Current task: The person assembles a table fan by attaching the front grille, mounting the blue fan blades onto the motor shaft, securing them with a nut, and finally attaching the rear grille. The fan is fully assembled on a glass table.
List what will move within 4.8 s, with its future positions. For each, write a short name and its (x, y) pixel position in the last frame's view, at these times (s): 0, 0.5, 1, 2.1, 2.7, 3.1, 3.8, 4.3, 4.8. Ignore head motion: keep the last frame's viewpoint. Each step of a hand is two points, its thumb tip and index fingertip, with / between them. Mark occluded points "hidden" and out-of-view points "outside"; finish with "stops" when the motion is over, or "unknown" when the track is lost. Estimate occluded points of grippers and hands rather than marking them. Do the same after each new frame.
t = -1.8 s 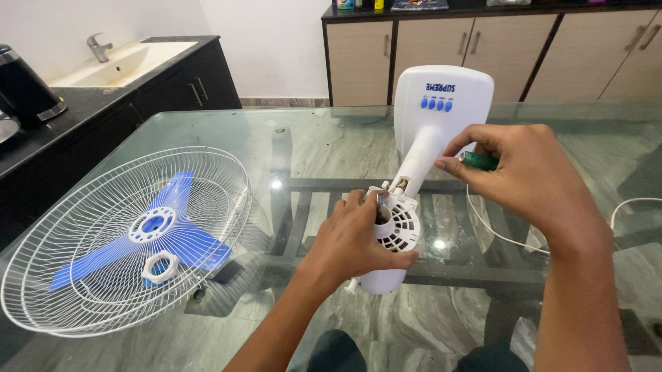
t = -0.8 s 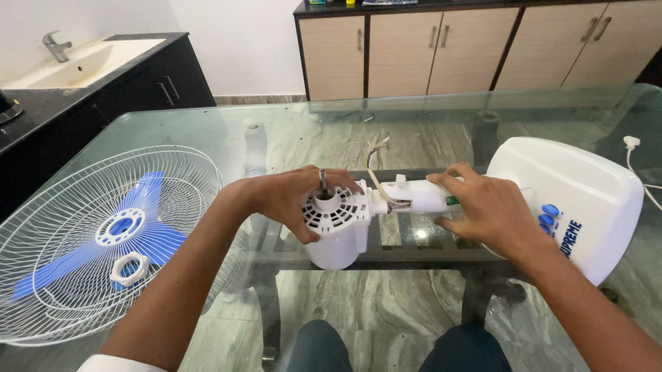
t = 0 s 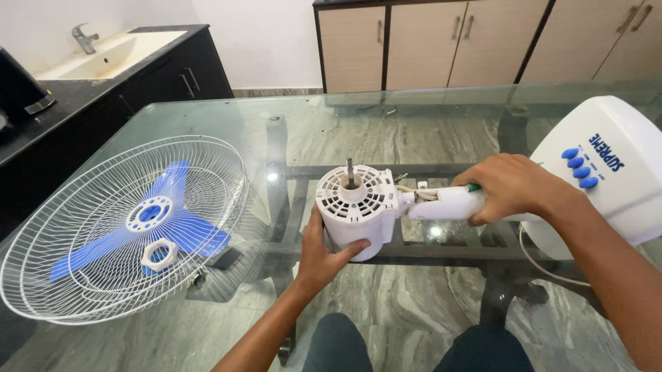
white fan body with motor and base: (455, 203) (448, 206) stops
green-handled screwdriver: (473, 187) (467, 184) (457, 157) (427, 158) (418, 162) (421, 160) (429, 156) (415, 150) (432, 144)
white wire grille with perforated hub: (150, 213) (150, 213) (150, 213) (150, 213) (150, 213) (150, 213) (152, 206) (148, 89) (273, 104)
left hand: (370, 243)/(334, 193) (360, 256)/(340, 208) (357, 246)/(324, 195) (183, 241)/(165, 224) (157, 224)/(152, 226) (242, 248)/(223, 238) (208, 206)/(196, 215) (146, 149)/(133, 165) (377, 230)/(359, 235)
right hand: (477, 225)/(458, 196) (480, 229)/(456, 190) (427, 187)/(433, 161) (406, 169)/(407, 166) (403, 173)/(394, 166) (401, 170)/(390, 159) (401, 165)/(400, 164) (373, 150)/(378, 144) (418, 107)/(392, 83)

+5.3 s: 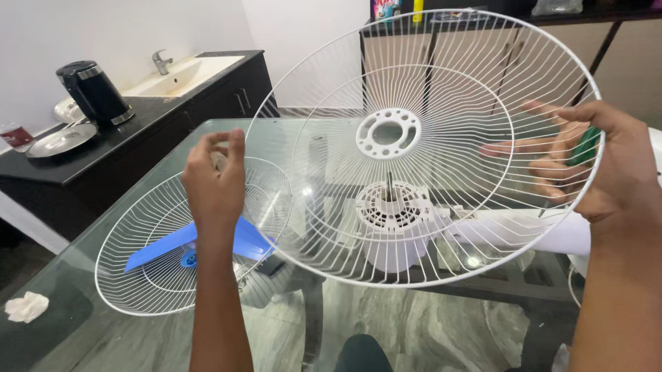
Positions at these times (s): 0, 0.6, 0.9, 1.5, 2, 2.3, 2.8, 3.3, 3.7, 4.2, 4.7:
green-handled screwdriver: (584, 147) (588, 156) (569, 173) (560, 172) (557, 165) (551, 160) (554, 166) (557, 179) (567, 182) (553, 183) (553, 179)
white wire grille with perforated hub: (388, 133) (391, 188) (389, 204) stops
white plastic lock nut: hidden hidden (251, 198) (236, 227) (227, 236) (224, 241) (329, 215) hidden hidden hidden hidden
left hand: (241, 130)/(232, 140) (260, 180)/(263, 172) (263, 192)/(262, 182) (254, 206)/(248, 209) (250, 221)/(243, 222) (255, 224)/(241, 235) (361, 230)/(350, 204) (266, 185)/(244, 169) (261, 187)/(258, 185) (258, 187)/(257, 185) (254, 186)/(253, 183)
right hand: (572, 112)/(535, 106) (543, 154)/(535, 158) (534, 178)/(548, 182) (536, 181)/(534, 167) (534, 173)/(533, 158) (531, 163)/(526, 147) (527, 172)/(538, 166) (540, 187)/(533, 191) (541, 188)/(541, 192) (530, 191)/(535, 194) (531, 188)/(535, 193)

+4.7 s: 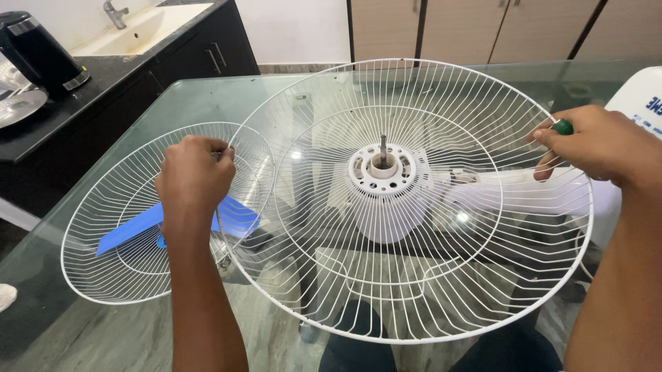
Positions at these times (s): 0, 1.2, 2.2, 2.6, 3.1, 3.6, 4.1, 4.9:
green-handled screwdriver: (562, 127) (565, 130) (564, 122) (563, 119) (565, 118) (584, 122) (575, 117) (577, 111)
left hand: (230, 154)/(228, 151) (234, 157)/(231, 154) (236, 168)/(233, 164) (235, 169)/(235, 166) (231, 168)/(227, 161) (230, 204)/(213, 222) (233, 170)/(227, 170) (236, 208)/(216, 219)
right hand: (538, 138)/(540, 143) (543, 138)/(541, 142) (541, 131)/(543, 138) (538, 131)/(540, 137) (533, 127)/(541, 133) (536, 131)/(560, 120) (549, 129)/(544, 115) (536, 110)/(543, 110)

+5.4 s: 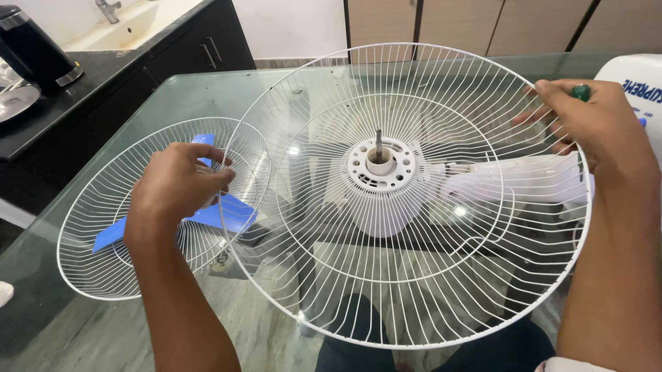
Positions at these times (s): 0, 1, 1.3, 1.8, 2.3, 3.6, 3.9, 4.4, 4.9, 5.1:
green-handled screwdriver: (579, 93) (575, 95) (579, 100) (600, 112) (592, 114) (574, 116) (577, 108) (649, 69) (646, 71) (637, 73)
white wire grille with perforated hub: (380, 164) (378, 164) (378, 164) (380, 166) (384, 163) (381, 163) (382, 161) (392, 132) (390, 136) (387, 137)
white plastic lock nut: (191, 231) (205, 223) (208, 218) hidden hidden hidden hidden (191, 153) stops
left hand: (231, 178)/(225, 166) (228, 209)/(223, 200) (228, 197)/(219, 182) (233, 187)/(226, 176) (229, 177)/(223, 166) (226, 179)/(222, 171) (227, 179)/(223, 172) (217, 143)/(214, 135) (215, 148)/(213, 138) (213, 149)/(210, 140)
right hand: (542, 87)/(539, 91) (545, 93)/(532, 98) (548, 101)/(538, 103) (565, 122)/(554, 124) (563, 122)/(549, 127) (552, 124)/(551, 128) (551, 116)/(545, 120) (608, 70)/(581, 79) (600, 72)/(577, 78) (593, 72)/(571, 79)

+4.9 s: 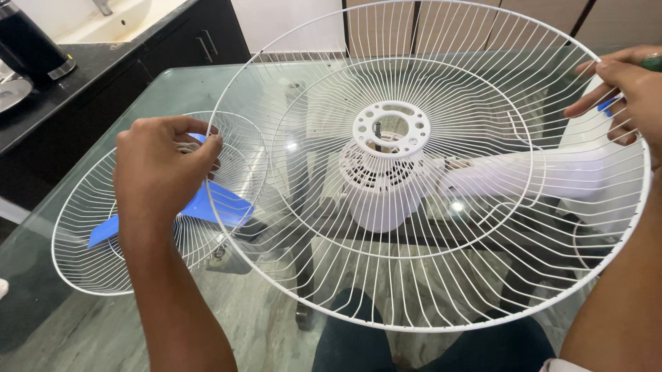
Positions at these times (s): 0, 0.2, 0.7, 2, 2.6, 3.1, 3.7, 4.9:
green-handled screwdriver: (652, 64) (643, 66) (644, 54) (588, 92) (580, 107) (585, 103) (611, 105) (603, 109)
white wire grille with perforated hub: (391, 129) (388, 131) (374, 122) (375, 153) (379, 159) (380, 158) (380, 151) (378, 160)
white plastic lock nut: (186, 149) (186, 149) (164, 146) (193, 166) hidden hidden hidden (210, 185)
left hand: (213, 141)/(210, 131) (211, 142)/(208, 133) (194, 130)/(189, 122) (220, 177)/(207, 166) (230, 176)/(219, 168) (233, 177)/(221, 171) (227, 145)/(221, 142) (239, 182)/(227, 165)
right hand: (605, 65)/(581, 71) (598, 64)/(575, 73) (596, 53)/(576, 58) (558, 95)/(550, 99) (551, 114)/(551, 120) (555, 109)/(551, 113) (575, 106)/(582, 119) (561, 125)/(556, 115)

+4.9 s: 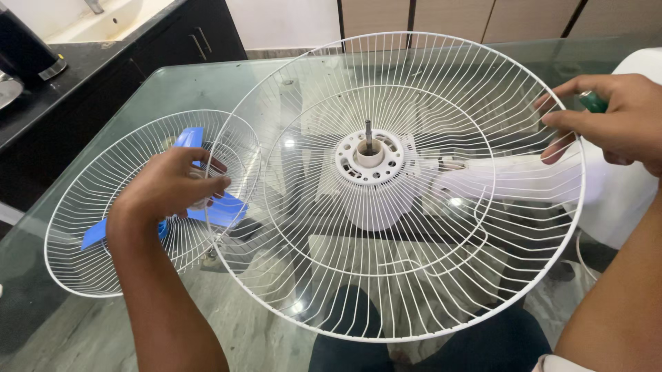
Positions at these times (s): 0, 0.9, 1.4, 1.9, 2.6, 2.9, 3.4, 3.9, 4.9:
green-handled screwdriver: (593, 102) (611, 128) (618, 139) (603, 138) (607, 122) (616, 121) (613, 113) (569, 103) (545, 116)
white plastic lock nut: (199, 186) (204, 146) (205, 137) (295, 122) (351, 141) (353, 131) (373, 148) stops
left hand: (228, 182)/(216, 165) (228, 151)/(223, 123) (234, 126)/(216, 108) (293, 140)/(311, 102) (379, 164)/(361, 119) (383, 155)/(357, 108) (388, 177)/(387, 138) (388, 172)/(377, 132) (385, 179)/(379, 95)
right hand: (551, 119)/(547, 109) (550, 154)/(583, 163) (556, 174)/(602, 173) (550, 191)/(559, 169) (537, 154)/(548, 132) (550, 152)/(561, 131) (541, 142)/(551, 118) (503, 132)/(510, 115) (481, 145)/(494, 129)

